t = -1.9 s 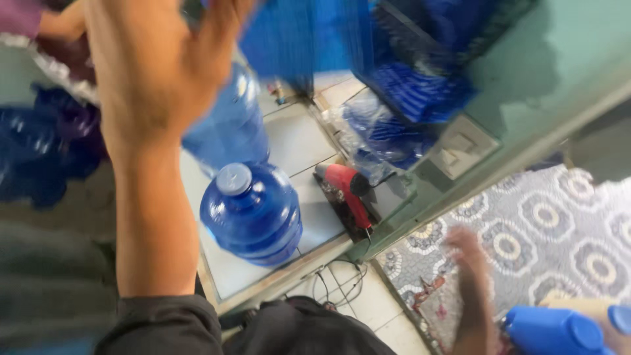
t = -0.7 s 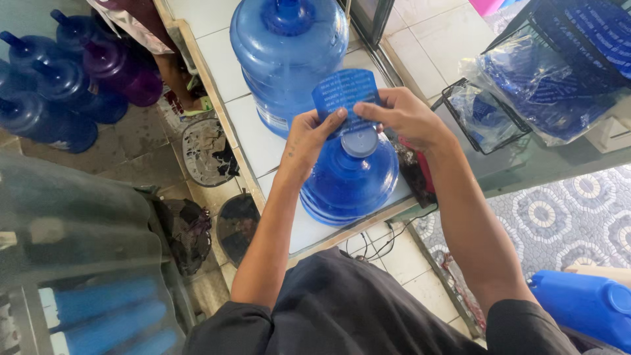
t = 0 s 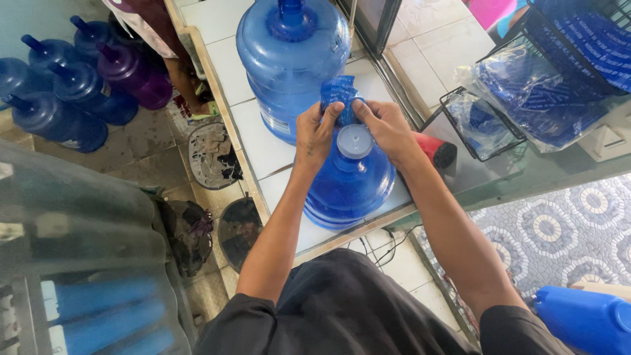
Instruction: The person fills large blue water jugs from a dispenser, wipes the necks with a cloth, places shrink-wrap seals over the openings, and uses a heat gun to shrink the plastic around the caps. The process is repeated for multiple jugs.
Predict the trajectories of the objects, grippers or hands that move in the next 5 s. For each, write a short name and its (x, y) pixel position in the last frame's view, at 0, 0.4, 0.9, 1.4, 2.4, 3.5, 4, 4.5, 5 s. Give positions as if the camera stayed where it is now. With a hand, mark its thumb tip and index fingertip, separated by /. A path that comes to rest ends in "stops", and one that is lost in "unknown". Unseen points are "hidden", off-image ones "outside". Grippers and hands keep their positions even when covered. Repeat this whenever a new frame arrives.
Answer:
blue printed shrink-wrap seal: (340, 99) (341, 96) (339, 100) (347, 105) (354, 128) (363, 137) (361, 141) (368, 140) (368, 143)
red heat gun: (433, 152) (433, 152) (433, 152) (433, 152) (433, 152) (433, 152) (433, 146) (491, 204) (489, 227)
left hand: (341, 100)/(343, 110) (337, 104)/(342, 111) (334, 113)/(342, 116) (339, 127)/(346, 124) (344, 150)/(350, 130) (381, 157)/(354, 112) (364, 170)/(367, 127) (330, 119)/(365, 115) (344, 105)/(378, 130)
right hand: (355, 103)/(346, 114) (357, 104)/(350, 115) (358, 115)/(353, 119) (364, 125)/(356, 121) (369, 144)/(368, 138) (427, 180)/(426, 173) (415, 161)/(430, 146) (459, 219)/(462, 216) (459, 253)/(462, 233)

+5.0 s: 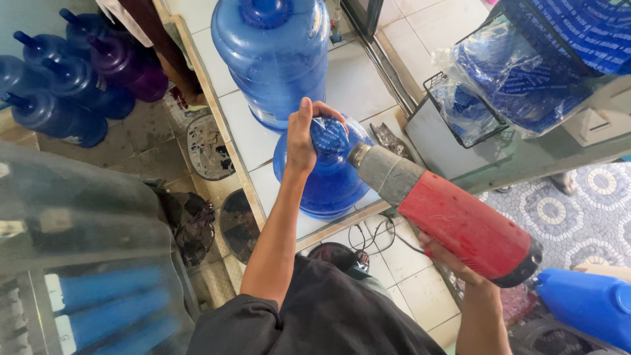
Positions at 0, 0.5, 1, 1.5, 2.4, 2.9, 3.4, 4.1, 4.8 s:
blue water jug with cap: (327, 173) (327, 173) (327, 173) (327, 173) (327, 173) (331, 170) (328, 176) (345, 176) (341, 168)
red heat gun: (452, 219) (441, 234) (457, 233) (451, 238) (464, 241) (468, 238) (468, 243) (451, 248) (444, 240)
left hand: (300, 98)/(340, 123) (278, 107)/(319, 103) (308, 102)/(343, 109) (291, 107)/(326, 100) (296, 120)/(320, 85) (351, 137)/(332, 93) (343, 169)/(363, 97) (364, 165)/(316, 80) (326, 102)/(352, 116)
right hand: (425, 244)/(430, 224) (413, 247)/(418, 238) (424, 243)/(424, 242) (421, 251)/(420, 247) (431, 255)/(431, 245) (441, 251)/(443, 248) (437, 259)/(438, 243) (432, 266)/(431, 255) (423, 256)/(423, 243)

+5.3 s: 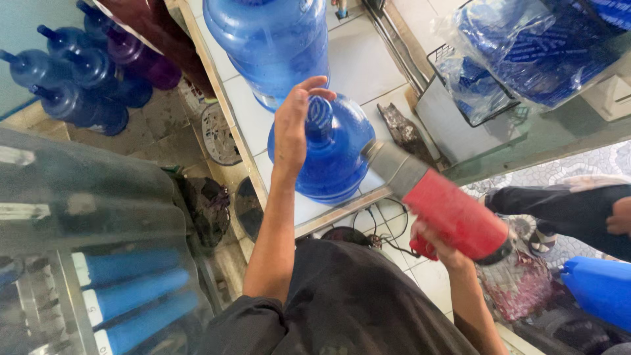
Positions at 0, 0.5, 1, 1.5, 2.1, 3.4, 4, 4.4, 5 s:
blue water jug with cap: (326, 152) (336, 137) (291, 192) (263, 232) outside outside hidden hidden hidden
blue printed shrink-wrap seal: (318, 112) (322, 108) (223, 226) (157, 237) hidden hidden hidden hidden hidden
red heat gun: (444, 207) (421, 116) stops
olive-green cloth: hidden hidden hidden hidden outside hidden (441, 254) (296, 213) (259, 194)
left hand: (298, 90)/(323, 79) (317, 75)/(341, 103) (203, 200)/(252, 224) (133, 217)/(184, 239) outside unknown
right hand: (421, 227)/(420, 223) (402, 123)/(408, 125) (361, 156)/(341, 167) (337, 206)/(316, 207) (556, 313)/(533, 289) (551, 288)/(544, 273) (447, 260)/(442, 240) (319, 240)/(327, 193) (268, 214)/(274, 204)

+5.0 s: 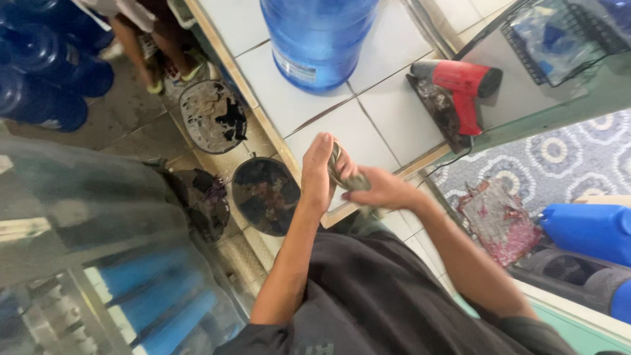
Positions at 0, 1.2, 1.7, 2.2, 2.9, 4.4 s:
olive-green cloth: (350, 177) (386, 146) (360, 121) (350, 122) hidden (395, 123)
left hand: (329, 136)/(339, 148) (378, 143)/(391, 125) (349, 122)/(350, 120) (350, 129)/(349, 132) (353, 114)/(351, 110) (411, 132)/(407, 139)
right hand: (350, 198)/(349, 186) (404, 141)/(376, 148) (361, 130)/(364, 126) (352, 125)/(357, 117) (352, 133)/(356, 134) (376, 110)/(395, 115)

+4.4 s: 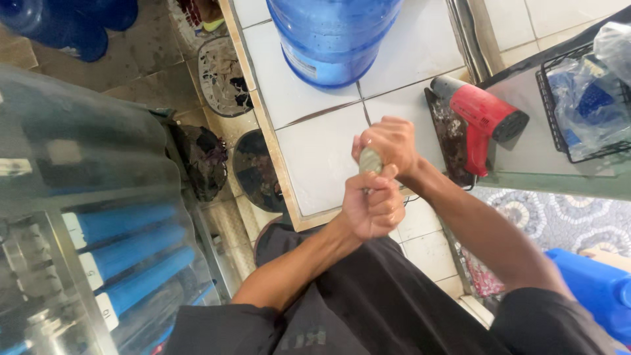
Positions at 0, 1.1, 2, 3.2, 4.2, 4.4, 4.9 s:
olive-green cloth: (370, 162) hidden (339, 162) (355, 192) (367, 159) (371, 192) (364, 172)
left hand: (383, 177)/(378, 184) (351, 141)/(348, 138) (357, 106)/(335, 145) (376, 129)/(362, 159) (352, 162)/(405, 129) (393, 213)/(418, 209) (390, 158)/(391, 169)
right hand: (359, 137)/(377, 149) (333, 125)/(339, 119) (326, 181)/(339, 176) (368, 212)/(356, 219) (374, 188)/(373, 190) (376, 211)/(369, 211) (352, 201)/(350, 179)

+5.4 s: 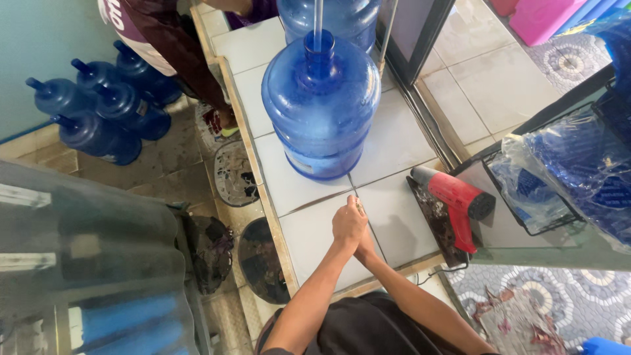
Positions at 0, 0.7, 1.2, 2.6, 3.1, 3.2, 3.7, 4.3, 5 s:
olive-green cloth: (359, 207) (344, 226) (403, 246) outside hidden hidden hidden hidden hidden
left hand: (361, 203)/(356, 202) (337, 209)/(343, 210) (396, 254)/(389, 239) outside/(629, 346) (616, 347)/outside (517, 328)/(539, 311) (261, 266)/(258, 259) (267, 254)/(270, 252) (280, 244)/(284, 242)
right hand: (332, 226)/(338, 218) (343, 239)/(343, 214) (427, 241)/(418, 232) (560, 350)/(573, 333) (584, 326)/(595, 321) (581, 315)/(590, 311) (413, 248)/(407, 254) (357, 30)/(363, 21) (364, 67)/(370, 64)

